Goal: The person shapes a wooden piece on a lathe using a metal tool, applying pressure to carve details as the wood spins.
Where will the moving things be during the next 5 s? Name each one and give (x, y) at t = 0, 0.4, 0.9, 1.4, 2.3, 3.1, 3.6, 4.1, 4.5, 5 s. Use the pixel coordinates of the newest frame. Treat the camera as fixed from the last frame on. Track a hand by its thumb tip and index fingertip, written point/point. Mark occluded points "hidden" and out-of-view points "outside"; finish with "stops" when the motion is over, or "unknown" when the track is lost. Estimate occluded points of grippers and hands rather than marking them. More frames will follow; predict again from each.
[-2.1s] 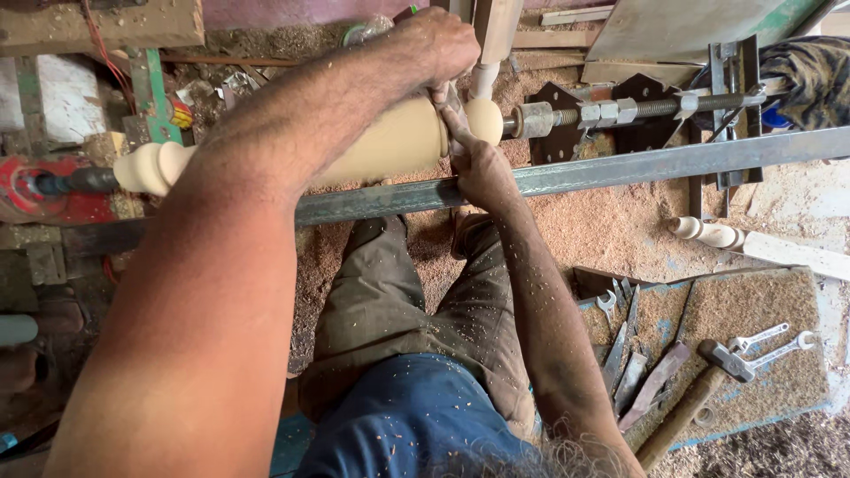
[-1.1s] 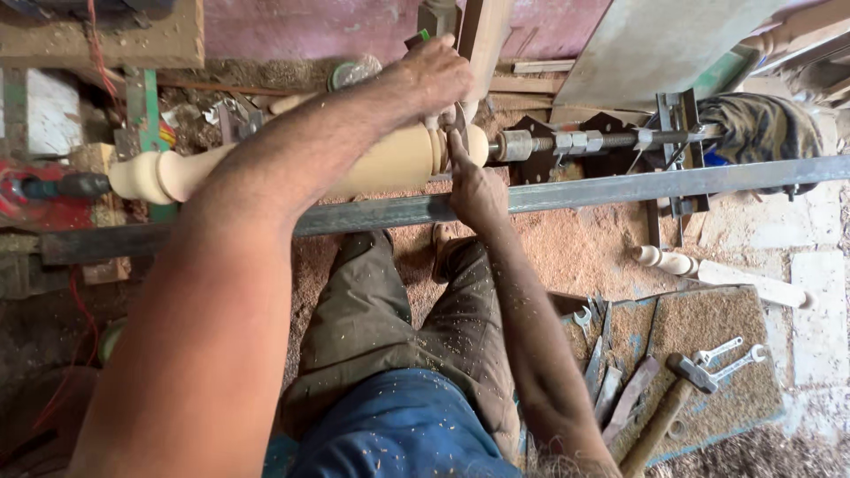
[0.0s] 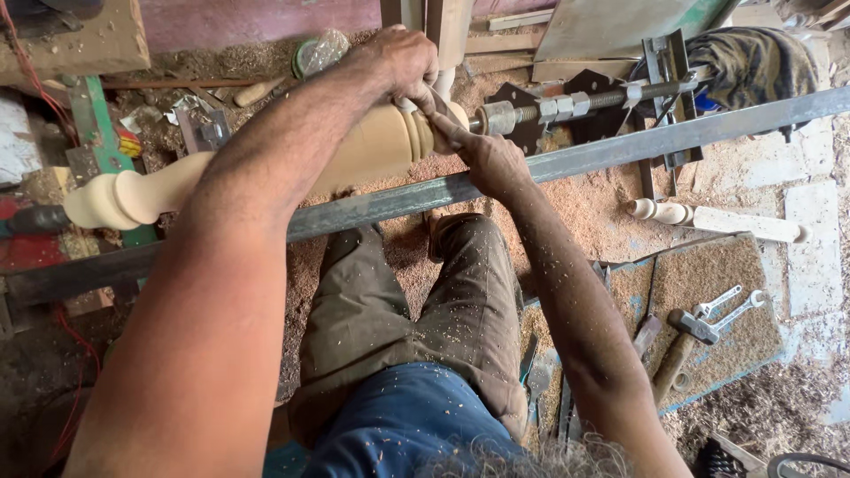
thin dark shaping strip (folded sandpaper): (440, 106) (438, 105) (436, 117) (449, 106) (454, 118) (451, 118) (450, 114) (448, 68) (446, 91) (433, 91)
left hand: (427, 113)/(418, 96) (427, 113)/(416, 96) (426, 113)/(417, 97) (432, 107)/(422, 85) (448, 100)/(434, 110) (456, 90)/(433, 111) (457, 89)/(442, 107) (430, 87)/(420, 76) (432, 89)/(414, 85) (426, 103)/(420, 93)
right hand: (458, 146)/(441, 117) (460, 146)/(442, 116) (461, 143)/(447, 121) (469, 145)/(454, 109) (461, 133)/(460, 107) (460, 139)/(458, 108) (455, 146)/(457, 111) (479, 128)/(473, 89) (479, 149)/(442, 95) (488, 124)/(447, 103)

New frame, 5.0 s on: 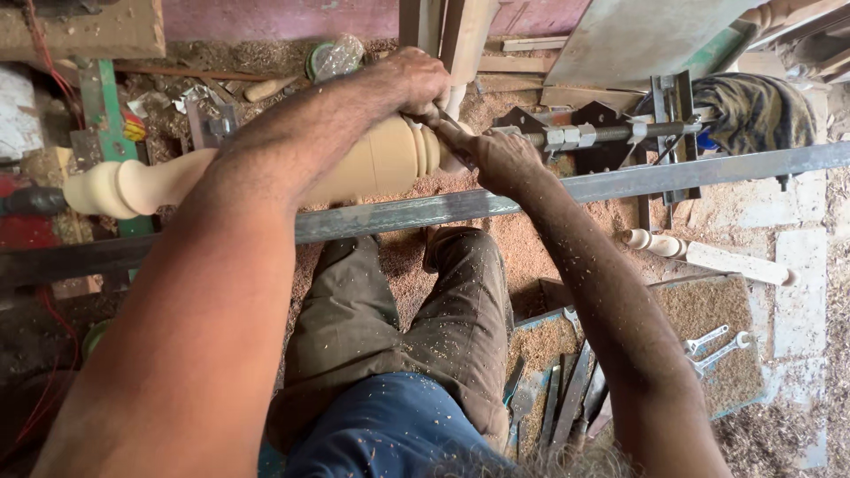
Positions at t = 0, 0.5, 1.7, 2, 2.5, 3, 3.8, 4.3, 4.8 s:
thin dark shaping strip (folded sandpaper): (440, 116) (450, 110) (447, 119) (458, 123) (440, 136) (442, 122) (439, 121) (434, 118) (444, 98)
left hand: (432, 125)/(427, 115) (444, 94)/(432, 96) (435, 119)/(431, 114) (432, 112)/(438, 97) (417, 112)/(423, 92) (435, 100)/(426, 104) (427, 103)/(422, 107) (422, 99)/(409, 98) (425, 91)/(418, 86)
right hand: (490, 154)/(452, 129) (468, 163)/(449, 123) (480, 155)/(454, 121) (467, 163)/(453, 135) (448, 173)/(434, 141) (449, 169)/(437, 131) (444, 163)/(450, 137) (434, 170)/(438, 125) (458, 151)/(448, 127)

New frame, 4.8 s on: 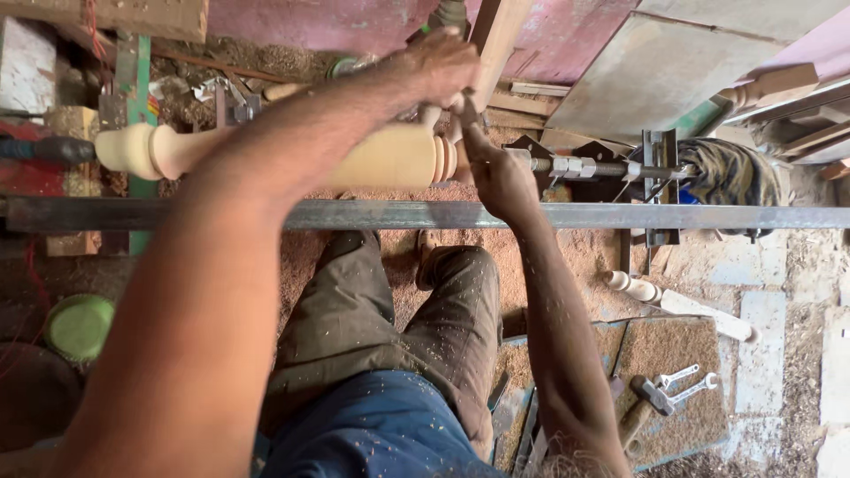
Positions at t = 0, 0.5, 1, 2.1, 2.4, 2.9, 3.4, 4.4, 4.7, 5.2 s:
thin dark shaping strip (folded sandpaper): (467, 106) (459, 118) (474, 111) (456, 121) (464, 121) (486, 111) (466, 127) (487, 124) (506, 118) (476, 145)
left hand: (448, 98)/(443, 92) (448, 101)/(438, 103) (457, 89)/(438, 100) (452, 109)/(443, 97) (455, 104)/(439, 100) (468, 108)/(455, 98) (452, 114)/(447, 112) (472, 98)/(471, 88) (487, 120)/(489, 121) (497, 123)/(472, 128)
right hand: (476, 156)/(469, 133) (459, 160)/(455, 122) (472, 162)/(474, 140) (455, 164)/(455, 147) (463, 164)/(461, 144) (495, 170)/(492, 141) (488, 180)/(472, 138) (491, 165)/(496, 122) (498, 165)/(501, 142) (473, 157)/(472, 140)

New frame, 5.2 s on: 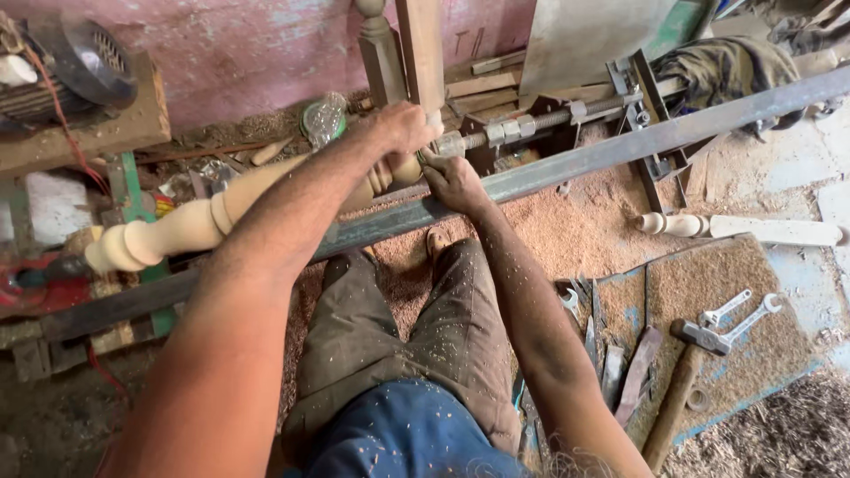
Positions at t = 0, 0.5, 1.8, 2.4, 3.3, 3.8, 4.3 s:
thin dark shaping strip (folded sandpaper): (425, 153) (421, 154) (424, 145) (413, 140) hidden hidden hidden
left hand: (435, 127)/(417, 139) (432, 122)/(403, 147) (425, 126)/(416, 138) (426, 114)/(420, 131) (463, 203)/(462, 190) outside outside
right hand: (426, 165)/(422, 150) (426, 164)/(421, 141) (425, 158)/(428, 167) (427, 148)/(423, 155) (487, 288)/(485, 267) (314, 307)/(300, 291) (370, 300)/(358, 281)

